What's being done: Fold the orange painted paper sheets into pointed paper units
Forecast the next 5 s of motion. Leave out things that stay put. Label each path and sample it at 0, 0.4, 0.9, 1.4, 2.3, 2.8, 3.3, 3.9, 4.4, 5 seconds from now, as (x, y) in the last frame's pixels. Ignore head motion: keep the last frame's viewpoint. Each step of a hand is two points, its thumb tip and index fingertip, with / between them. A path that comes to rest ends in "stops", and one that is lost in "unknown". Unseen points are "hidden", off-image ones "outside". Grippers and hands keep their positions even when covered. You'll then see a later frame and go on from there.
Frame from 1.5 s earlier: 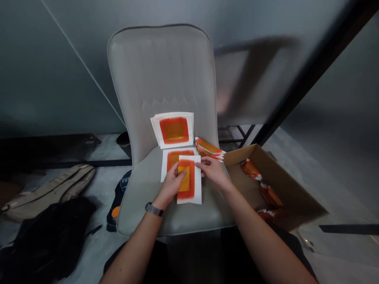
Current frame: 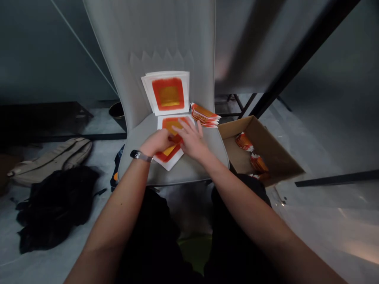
folded orange and white paper sheet: (169, 153) (174, 143) (173, 148) (164, 147) (161, 140) (161, 140) (162, 140) stops
left hand: (174, 144)/(173, 146) (170, 138)/(174, 138) (171, 150)/(176, 144) (161, 127)/(166, 122) (148, 123)/(171, 119) (157, 128)/(179, 123) (187, 148)/(180, 127) (158, 141)/(148, 126) (159, 140)/(160, 137) (157, 140)/(160, 138)
right hand: (184, 139)/(174, 128) (182, 138)/(177, 138) (184, 145)/(174, 143) (167, 141)/(166, 124) (176, 150)/(158, 125) (128, 194)/(100, 167) (174, 174)/(146, 157) (188, 128)/(175, 113) (192, 115)/(190, 99) (205, 66)/(200, 91)

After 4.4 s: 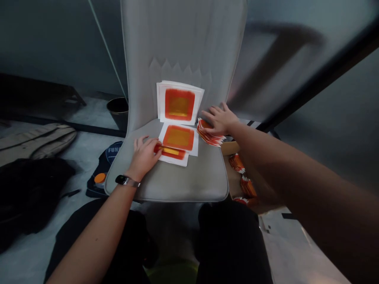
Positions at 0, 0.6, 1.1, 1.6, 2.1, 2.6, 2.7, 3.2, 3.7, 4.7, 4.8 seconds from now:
folded orange and white paper sheet: (172, 154) (170, 153) (170, 155) (169, 152) (167, 152) (166, 152) stops
left hand: (162, 150)/(163, 146) (160, 150)/(163, 148) (164, 162)/(165, 149) (160, 152)/(165, 140) (166, 156)/(169, 148) (165, 157)/(168, 150) (165, 157)/(169, 151) (165, 157)/(168, 151) (164, 157)/(168, 151) (161, 161)/(163, 151) (159, 158)/(162, 152)
right hand: (200, 131)/(200, 115) (224, 91)/(211, 110) (188, 145)/(189, 136) (179, 149)/(182, 146) (180, 155)/(172, 149) (182, 157)/(173, 150) (182, 157)/(174, 151) (172, 160)/(166, 153) (180, 158)/(178, 152) (180, 160)/(180, 151) (178, 156)/(179, 148)

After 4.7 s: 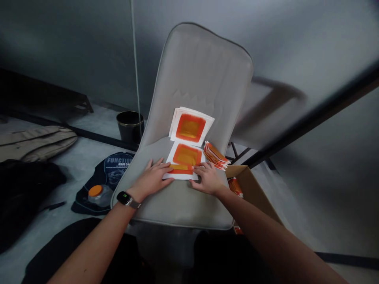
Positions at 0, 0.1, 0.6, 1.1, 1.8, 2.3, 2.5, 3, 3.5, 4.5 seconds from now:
folded orange and white paper sheet: (180, 171) (179, 170) (175, 171) (172, 170) (176, 177) (174, 176) (176, 177) (177, 182) (176, 187) (181, 190)
left hand: (172, 179)/(174, 169) (171, 175)/(173, 170) (164, 163)/(166, 163) (169, 178)/(176, 171) (171, 181)/(177, 176) (171, 189)/(175, 176) (171, 189)/(177, 178) (172, 192)/(177, 178) (171, 189)/(176, 176) (181, 210)/(182, 190)
right hand: (190, 180)/(190, 171) (189, 176)/(190, 167) (186, 177)/(182, 169) (177, 183)/(173, 176) (184, 180)/(184, 167) (178, 184)/(176, 173) (184, 185)/(181, 173) (186, 182)/(180, 171) (182, 186)/(178, 174) (196, 213)/(189, 181)

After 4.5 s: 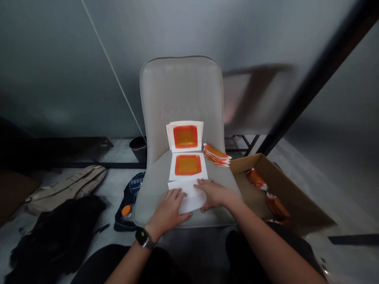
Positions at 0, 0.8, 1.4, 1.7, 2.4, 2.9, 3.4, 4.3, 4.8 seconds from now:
folded orange and white paper sheet: (187, 196) (190, 188) (191, 189) (191, 190) (195, 184) (196, 184) (197, 188) (198, 182) (197, 183)
left hand: (189, 213)/(188, 195) (183, 195)/(187, 187) (193, 207)/(193, 190) (195, 209)/(194, 190) (194, 179)/(193, 177) (196, 182)/(196, 176) stops
right hand: (204, 214)/(194, 186) (201, 187)/(198, 180) (194, 209)/(194, 189) (197, 208)/(199, 188) (200, 200)/(200, 192) (200, 183)/(204, 179) (199, 183)/(208, 195) (202, 183)/(203, 175) (206, 179)/(202, 176)

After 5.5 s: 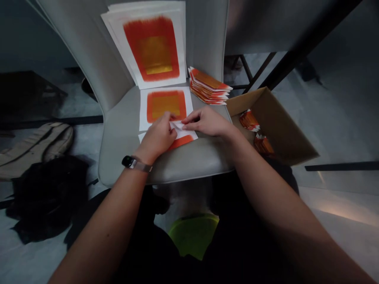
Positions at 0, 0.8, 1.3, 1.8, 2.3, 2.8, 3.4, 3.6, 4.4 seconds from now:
left hand: (174, 129)/(179, 117) (177, 126)/(178, 121) (178, 126)/(177, 119) (177, 126)/(177, 118) (177, 127)/(175, 118) (176, 127)/(178, 118) (176, 128)/(187, 126) (178, 129)/(186, 125) (173, 123)/(175, 118)
right hand: (183, 129)/(182, 127) (180, 125)/(181, 126) (182, 124)/(181, 125) (180, 126)/(180, 125) (185, 126)/(186, 125) (187, 126)/(189, 125) (188, 126)/(190, 125) stops

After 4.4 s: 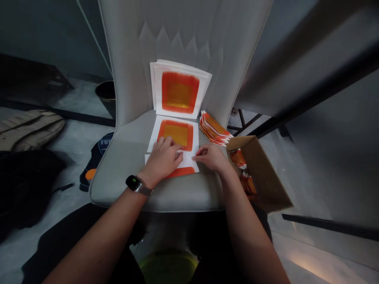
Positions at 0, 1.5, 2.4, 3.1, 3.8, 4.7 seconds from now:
left hand: (182, 154)/(183, 149) (186, 147)/(185, 148) (183, 138)/(184, 141) (185, 139)/(187, 141) (184, 136)/(186, 140) (186, 138)/(186, 138)
right hand: (193, 159)/(197, 157) (193, 144)/(197, 135) (189, 144)/(186, 140) (186, 143)/(186, 143) (190, 143)/(187, 138) (187, 143)/(187, 144)

